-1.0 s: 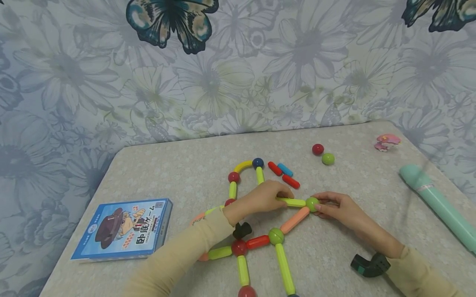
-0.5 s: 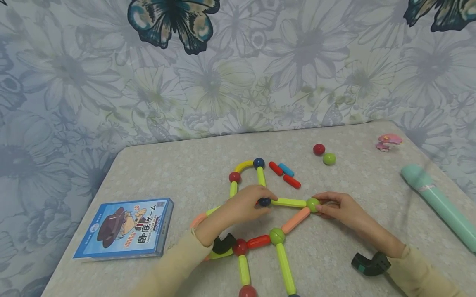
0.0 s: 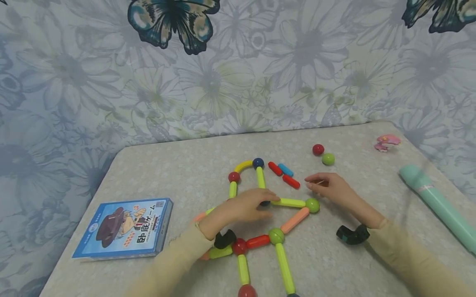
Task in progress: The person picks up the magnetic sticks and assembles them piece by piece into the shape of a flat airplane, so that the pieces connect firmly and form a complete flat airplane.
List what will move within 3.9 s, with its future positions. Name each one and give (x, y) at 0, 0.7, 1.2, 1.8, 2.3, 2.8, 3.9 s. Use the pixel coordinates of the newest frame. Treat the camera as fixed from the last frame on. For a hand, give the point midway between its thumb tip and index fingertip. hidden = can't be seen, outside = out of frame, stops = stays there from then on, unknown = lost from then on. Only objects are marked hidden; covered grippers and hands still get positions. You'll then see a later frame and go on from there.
short red magnetic stick: (292, 181) (303, 181) (311, 185) (312, 189) (320, 189) (336, 209) (332, 209)
short red magnetic stick: (275, 168) (286, 178) (295, 185) (297, 189) (292, 191) stops
left hand: (270, 208) (278, 202) (288, 185) (287, 189) stops
right hand: (300, 184) (305, 183) (312, 185) (312, 188) (322, 188) (337, 208) (290, 234)

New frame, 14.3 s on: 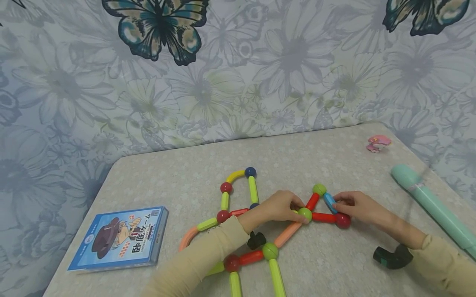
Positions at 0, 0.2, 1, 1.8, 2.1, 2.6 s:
short red magnetic stick: (324, 218) (324, 218) (321, 217) (322, 196) (321, 191) (319, 188)
short red magnetic stick: (313, 202) (313, 202) (311, 202) (314, 183) (312, 178) (310, 176)
green magnetic ball: (319, 191) (319, 191) (317, 190) (319, 173) (318, 168) (315, 166)
red magnetic ball: (343, 220) (343, 220) (339, 218) (338, 197) (337, 192) (334, 188)
short blue magnetic stick: (331, 203) (330, 204) (328, 202) (329, 183) (327, 179) (324, 176)
magnetic stick airplane assembly: (252, 257) (252, 257) (250, 255) (257, 227) (258, 222) (258, 222)
right hand: (325, 205) (325, 205) (323, 218) (323, 196) (322, 190) (320, 187)

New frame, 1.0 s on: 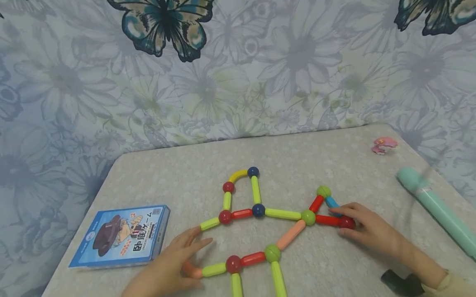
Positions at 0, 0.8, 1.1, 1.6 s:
short red magnetic stick: (327, 220) (328, 199) (327, 194) (324, 191)
short red magnetic stick: (317, 205) (319, 185) (318, 180) (315, 178)
green magnetic ball: (324, 193) (325, 175) (324, 170) (321, 168)
red magnetic ball: (347, 223) (346, 201) (344, 195) (341, 192)
short blue magnetic stick: (333, 205) (334, 185) (333, 181) (329, 177)
magnetic stick airplane assembly: (254, 258) (261, 229) (262, 224) (262, 224)
left hand: (205, 256) (210, 233) (211, 230) (216, 233)
right hand: (327, 221) (328, 198) (326, 192) (324, 189)

